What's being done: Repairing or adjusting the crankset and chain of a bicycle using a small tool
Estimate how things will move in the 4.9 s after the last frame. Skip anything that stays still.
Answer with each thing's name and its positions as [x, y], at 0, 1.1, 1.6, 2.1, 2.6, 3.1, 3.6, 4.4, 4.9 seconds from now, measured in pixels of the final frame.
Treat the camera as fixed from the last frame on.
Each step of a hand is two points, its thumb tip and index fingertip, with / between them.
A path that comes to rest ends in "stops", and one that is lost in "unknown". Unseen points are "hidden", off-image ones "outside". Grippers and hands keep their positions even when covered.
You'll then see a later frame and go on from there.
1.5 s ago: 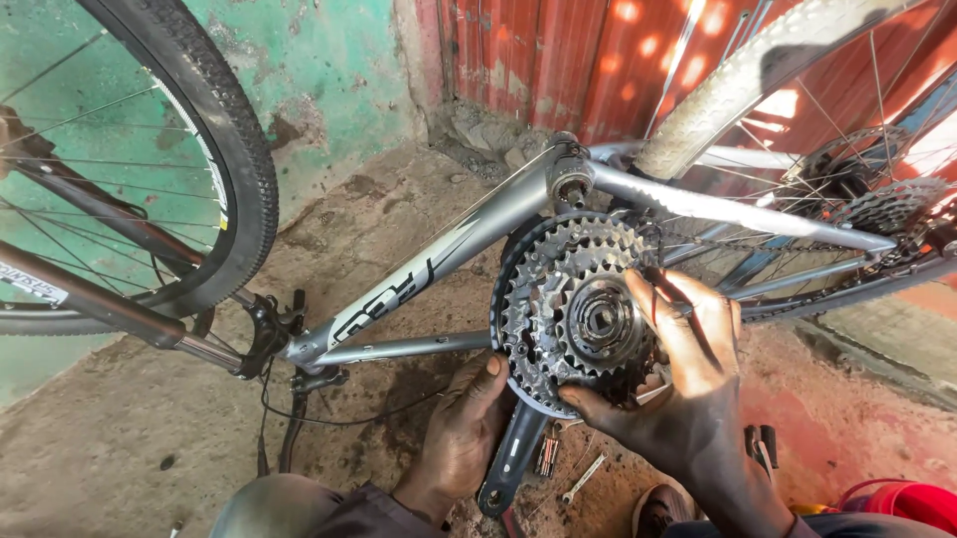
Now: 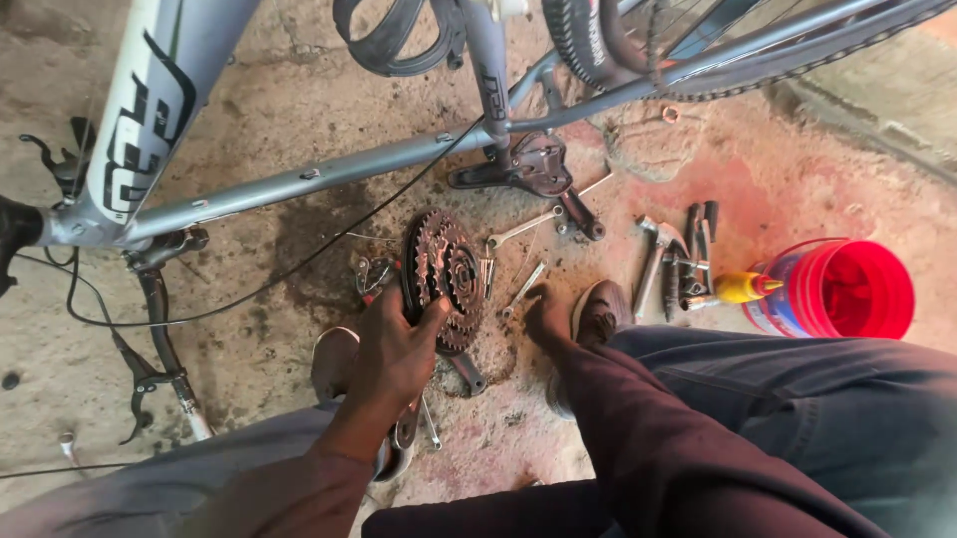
black crankset with triple chainrings: [444, 284] [435, 261] [448, 259] [467, 235] [433, 226] [423, 229] [430, 241] [427, 221] [426, 217]
thin silver Allen key: hidden hidden hidden [549, 149] [514, 221] [529, 221] [521, 238] [516, 277] [528, 283]
left hand: [442, 303]/[431, 304] [438, 282]/[429, 280] [445, 280]/[436, 268] [453, 285]/[457, 262] [452, 312]/[449, 267] [443, 320]/[462, 281] [449, 331]/[467, 294] [454, 329]/[455, 296] [457, 333]/[456, 292]
right hand: [538, 304]/[530, 295] [528, 328]/[529, 324] [530, 310]/[538, 319] [521, 198]/[524, 210] [462, 296]/[452, 288] [470, 304]/[459, 274] [454, 307]/[449, 303] [447, 310]/[425, 291] [450, 315]/[444, 300]

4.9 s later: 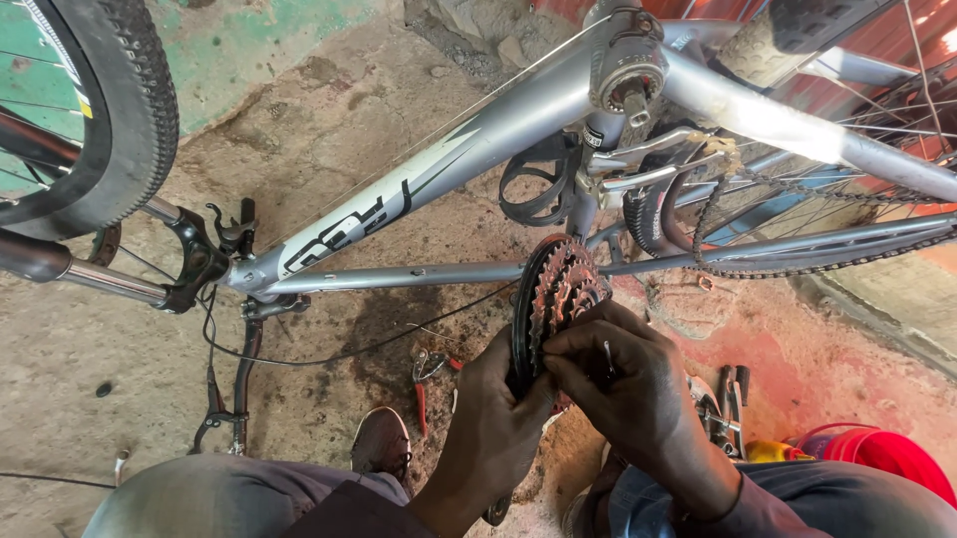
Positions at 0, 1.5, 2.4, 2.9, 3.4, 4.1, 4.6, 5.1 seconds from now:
black crankset with triple chainrings: [556, 306] [546, 320] [545, 317] [545, 318] [541, 318] [537, 313] [529, 311] [524, 316]
thin silver Allen key: [609, 356] [567, 327] [574, 326] [556, 332] [553, 337] [561, 339] [544, 336] [543, 340]
left hand: [562, 377]/[564, 353] [532, 349]/[538, 328] [536, 346]/[543, 328] [533, 347]/[545, 332] [535, 348]/[550, 333] [532, 344]/[542, 342] [525, 342]/[529, 342] [521, 342]/[533, 331]
right hand: [555, 369]/[554, 358] [612, 354]/[571, 324] [628, 346]/[613, 324] [613, 353]/[598, 338] [613, 354]/[594, 339] [609, 351]/[598, 321] [595, 355]/[594, 331] [585, 359]/[592, 344]

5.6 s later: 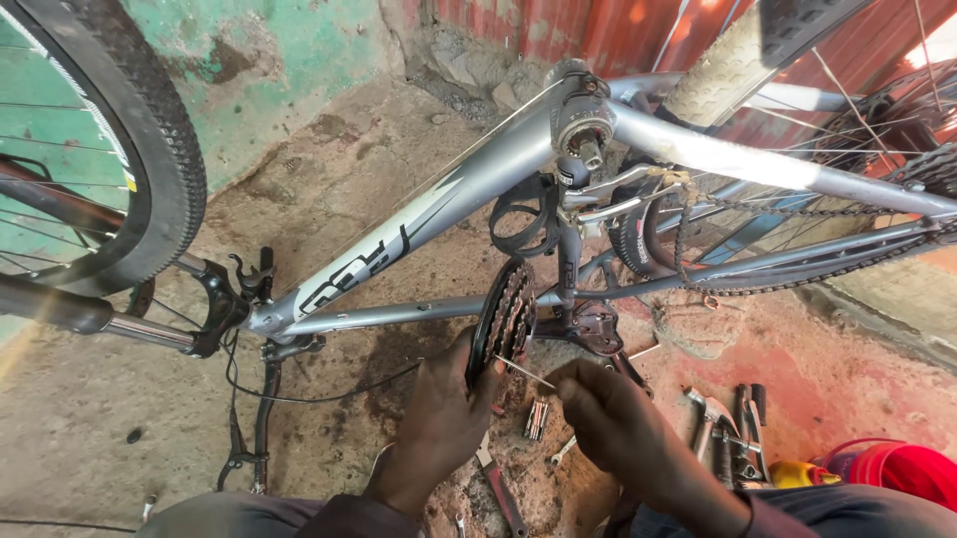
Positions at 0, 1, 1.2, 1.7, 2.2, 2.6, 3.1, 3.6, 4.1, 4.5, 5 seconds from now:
black crankset with triple chainrings: [504, 326] [513, 320] [516, 313] [515, 318] [519, 322] [512, 332] [515, 334] [509, 337] [511, 332] [538, 318] [538, 324]
thin silver Allen key: [525, 372] [523, 375] [533, 373] [522, 373] [521, 376] [515, 376] [516, 375] [513, 384] [569, 337] [655, 282] [668, 290]
left hand: [503, 363]/[508, 342] [500, 362]/[506, 318] [498, 365]/[504, 311] [495, 368]/[503, 308] [499, 373]/[506, 338] [498, 372]/[508, 340] [501, 373]/[504, 344] [492, 380]/[503, 331] [494, 371]/[505, 351] [502, 366]/[507, 310] [482, 376]/[492, 339]
right hand: [560, 393]/[553, 403] [558, 389]/[533, 411] [560, 396]/[549, 406] [556, 387]/[530, 406] [555, 390]/[528, 412] [548, 398]/[538, 383] [551, 400]/[537, 382] [537, 406]/[526, 438] [585, 360]/[575, 373] [638, 311]/[622, 305] [635, 306]/[611, 307]

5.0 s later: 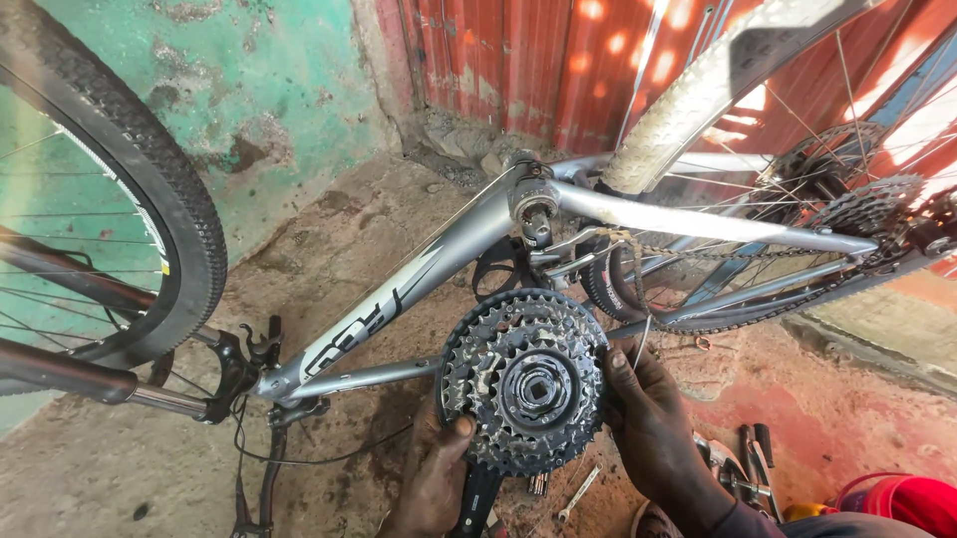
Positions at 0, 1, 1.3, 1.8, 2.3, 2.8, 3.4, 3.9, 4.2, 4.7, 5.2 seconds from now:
black crankset with triple chainrings: [525, 381] [510, 420] [509, 418] [512, 415] [501, 430] [492, 427] [492, 417] [515, 413] [523, 421] [516, 416] [514, 410]
thin silver Allen key: [641, 342] [561, 387] [564, 396] [564, 397] [581, 363] hidden hidden [581, 336] [554, 372] [539, 393] [540, 398]
left hand: [475, 434]/[482, 397] [462, 394]/[472, 386] [461, 397]/[462, 386] [456, 388]/[464, 389] [491, 407]/[487, 409] [487, 411]/[482, 427] [477, 403]/[480, 414] [486, 408]/[490, 385] [506, 423]/[507, 403] stops
right hand: [613, 359]/[592, 361] [529, 430]/[579, 357] [536, 418]/[576, 355] [542, 415]/[579, 353] [584, 385]/[581, 379] [571, 530]/[572, 534] [588, 483]/[590, 486] [548, 383]/[544, 369] [524, 405]/[524, 404] [522, 416]/[514, 405] [511, 416]/[513, 403]

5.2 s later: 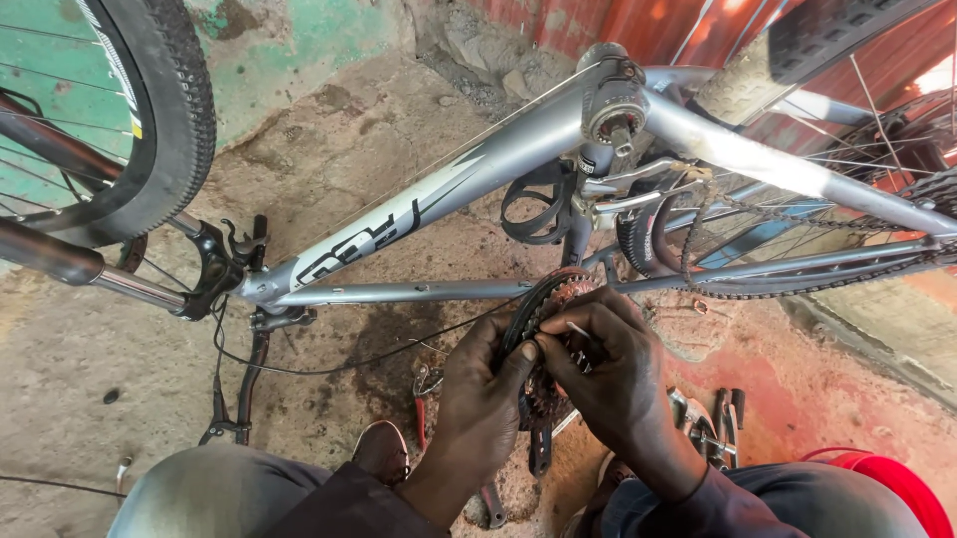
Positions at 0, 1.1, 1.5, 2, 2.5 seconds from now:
black crankset with triple chainrings: [544, 341] [527, 321] [533, 322] [521, 309] [520, 305]
left hand: [539, 354]/[540, 338] [540, 356]/[541, 341] [532, 355]/[535, 339] [537, 354]/[535, 320] [530, 353]/[528, 321]

